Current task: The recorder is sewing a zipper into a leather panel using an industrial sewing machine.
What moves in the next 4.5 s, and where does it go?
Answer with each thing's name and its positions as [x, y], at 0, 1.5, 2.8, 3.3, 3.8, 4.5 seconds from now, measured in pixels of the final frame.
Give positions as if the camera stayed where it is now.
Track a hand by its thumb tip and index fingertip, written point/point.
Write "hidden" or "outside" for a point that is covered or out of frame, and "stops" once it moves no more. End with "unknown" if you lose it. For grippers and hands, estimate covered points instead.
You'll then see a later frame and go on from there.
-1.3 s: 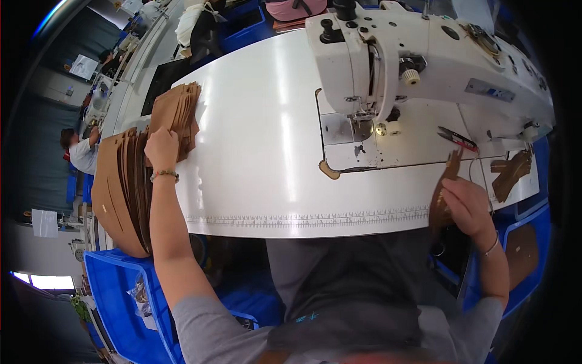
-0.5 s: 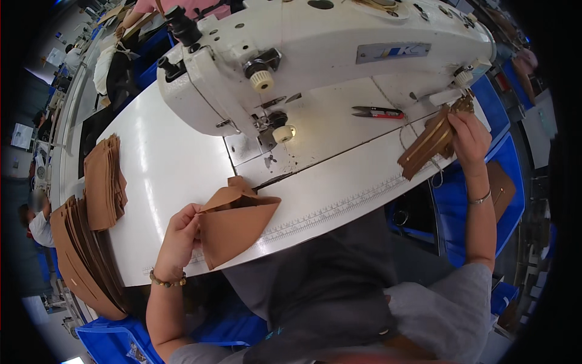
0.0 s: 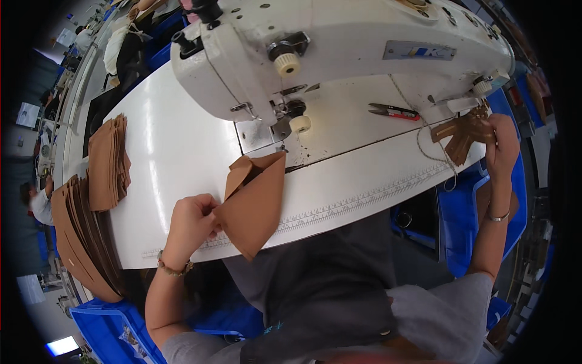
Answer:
small brown lining piece: [253, 204] [286, 194] [280, 242] [296, 208] [300, 197] [302, 191]
brown zipper with gold teeth: [466, 129] [339, 181] [350, 240] [394, 272] [316, 189] [320, 192]
left hand: [218, 209]/[221, 216] [268, 230]/[273, 227] [259, 235]/[250, 211] [266, 230]/[280, 213] [259, 198]/[283, 173] [277, 137]/[265, 118]
right hand: [484, 127]/[486, 118] [340, 149]/[331, 149] [318, 234]/[318, 203] [365, 271]/[363, 233] [308, 172]/[295, 155] [309, 175]/[297, 155]

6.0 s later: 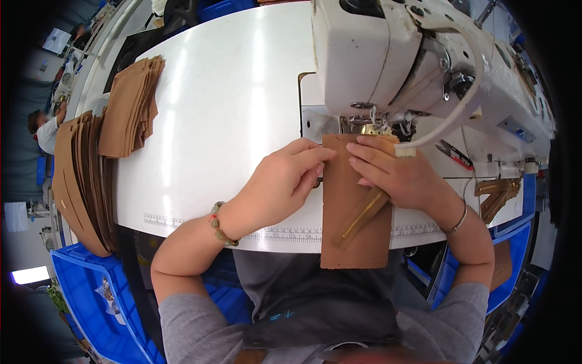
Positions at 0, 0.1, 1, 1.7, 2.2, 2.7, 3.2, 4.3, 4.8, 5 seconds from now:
small brown lining piece: [353, 202] [352, 203] [364, 212] [372, 211] [370, 210] [368, 202] [365, 194] [367, 202] [373, 205] [373, 205]
brown zipper with gold teeth: [368, 209] [368, 208] [359, 200] [370, 195] [368, 196] [367, 187] [372, 198] [366, 180] [368, 194] [367, 194]
left hand: [326, 177]/[329, 160] [323, 158]/[328, 137] [334, 180]/[342, 145] [344, 179]/[339, 141] [344, 178]/[338, 138] [342, 181]/[340, 133] [328, 233]/[333, 217] [344, 187]/[340, 148] [345, 192]/[340, 153] [344, 193]/[340, 156]
right hand: [360, 185]/[355, 161] [359, 184]/[355, 161] [366, 167]/[355, 153] [368, 171]/[352, 147] [367, 171]/[352, 146] [371, 161]/[353, 136] [368, 179]/[358, 167] [368, 195]/[365, 181] [374, 178]/[354, 167] [373, 177]/[356, 164]

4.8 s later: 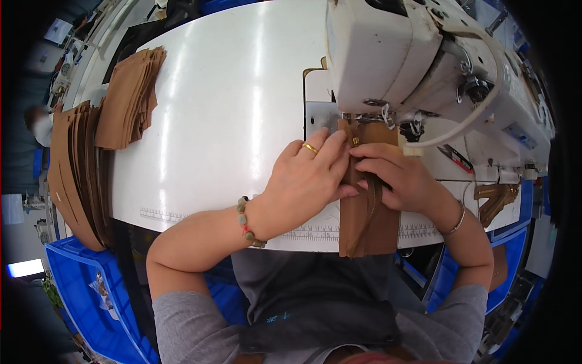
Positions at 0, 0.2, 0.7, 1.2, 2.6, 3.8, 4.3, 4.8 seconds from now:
small brown lining piece: [375, 205] [375, 205] [375, 201] [375, 202] [372, 203] [372, 202] [374, 186] [373, 186]
brown zipper with gold teeth: [370, 193] [369, 193] [367, 191] [364, 191] [348, 192] [350, 190] [348, 189] [351, 183]
left hand: [346, 191]/[343, 151] [346, 191]/[343, 154] [345, 190]/[344, 149] [341, 190]/[346, 144] [327, 191]/[343, 140] [334, 181]/[346, 137] [330, 199]/[350, 171] [334, 216]/[351, 185]
right hand: [376, 178]/[357, 165] [375, 176]/[358, 163] [372, 162]/[357, 147] [368, 169]/[356, 149] [362, 184]/[354, 150] [362, 178]/[357, 143] [353, 253]/[354, 234] [348, 255]/[351, 245]

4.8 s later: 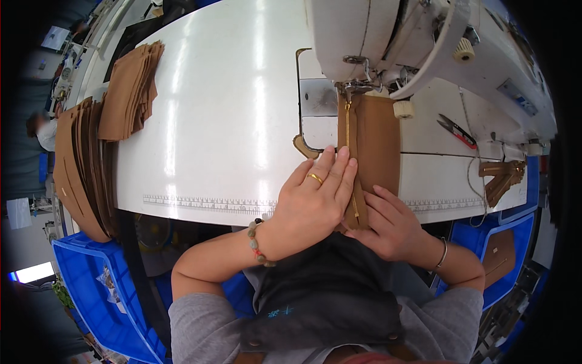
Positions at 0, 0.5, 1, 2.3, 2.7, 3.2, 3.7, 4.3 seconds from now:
small brown lining piece: [373, 162] [373, 179] [369, 170] [373, 207] [388, 220] stops
brown zipper with gold teeth: [350, 159] [347, 159] [349, 165] [343, 107] hidden hidden hidden [342, 167]
large brown leather panel with slot: [67, 173] [67, 173] [67, 173] [295, 187] [332, 195] [323, 191] [322, 192] [313, 170]
left hand: [334, 193]/[350, 161] [346, 224]/[348, 178] [248, 209]/[236, 184] [298, 265]/[326, 209] [340, 177]/[350, 125] [343, 159]/[344, 112] [348, 163]/[343, 109] [323, 101]/[318, 77]
right hand: [351, 234]/[353, 223] [354, 160]/[354, 128] [354, 175]/[351, 121] [349, 165]/[350, 122] [359, 162]/[352, 131] [353, 174]/[350, 128] [356, 177]/[350, 129] [368, 170]/[353, 132]

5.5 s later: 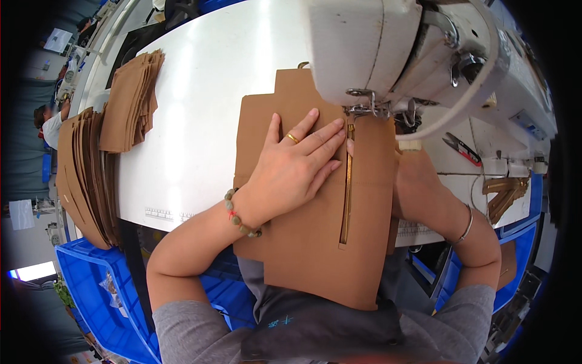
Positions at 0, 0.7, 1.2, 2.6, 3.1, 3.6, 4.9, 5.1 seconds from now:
small brown lining piece: [394, 235] [396, 231] [396, 231] [399, 218] [404, 207] [403, 205] [403, 202] [403, 199]
left hand: [331, 162]/[341, 134] [331, 159]/[344, 128] [331, 156]/[343, 128] [344, 166]/[343, 126] [346, 164]/[343, 125] [347, 162]/[344, 124] [346, 167]/[343, 128] [346, 169]/[343, 128]
right hand: [364, 187]/[351, 147] [365, 191]/[352, 146] [366, 192]/[354, 148] [375, 169]/[376, 132] unknown

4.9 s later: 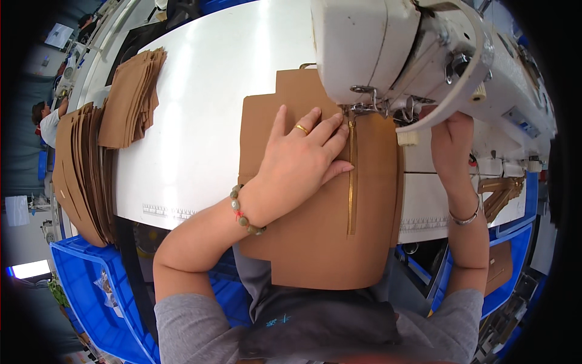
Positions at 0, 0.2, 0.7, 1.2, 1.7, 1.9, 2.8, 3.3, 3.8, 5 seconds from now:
small brown lining piece: [400, 200] [400, 197] [398, 218] [397, 219] [396, 216] [396, 214] [399, 173] [399, 180] stops
left hand: [344, 166]/[342, 128] [344, 168]/[342, 128] [342, 169]/[341, 132] [340, 165]/[338, 132] [337, 174]/[334, 133] [337, 273]/[348, 226] [324, 260]/[340, 230] [321, 264]/[342, 234] [327, 270]/[344, 235] [335, 230]/[342, 164]
right hand: [425, 103]/[413, 103] [420, 108]/[409, 106] [359, 173]/[355, 133] [355, 172]/[355, 133] [358, 169]/[360, 131] [392, 193]/[394, 166] [354, 253]/[352, 238] [360, 256]/[357, 239] [364, 259]/[358, 244] [353, 251]/[353, 235]

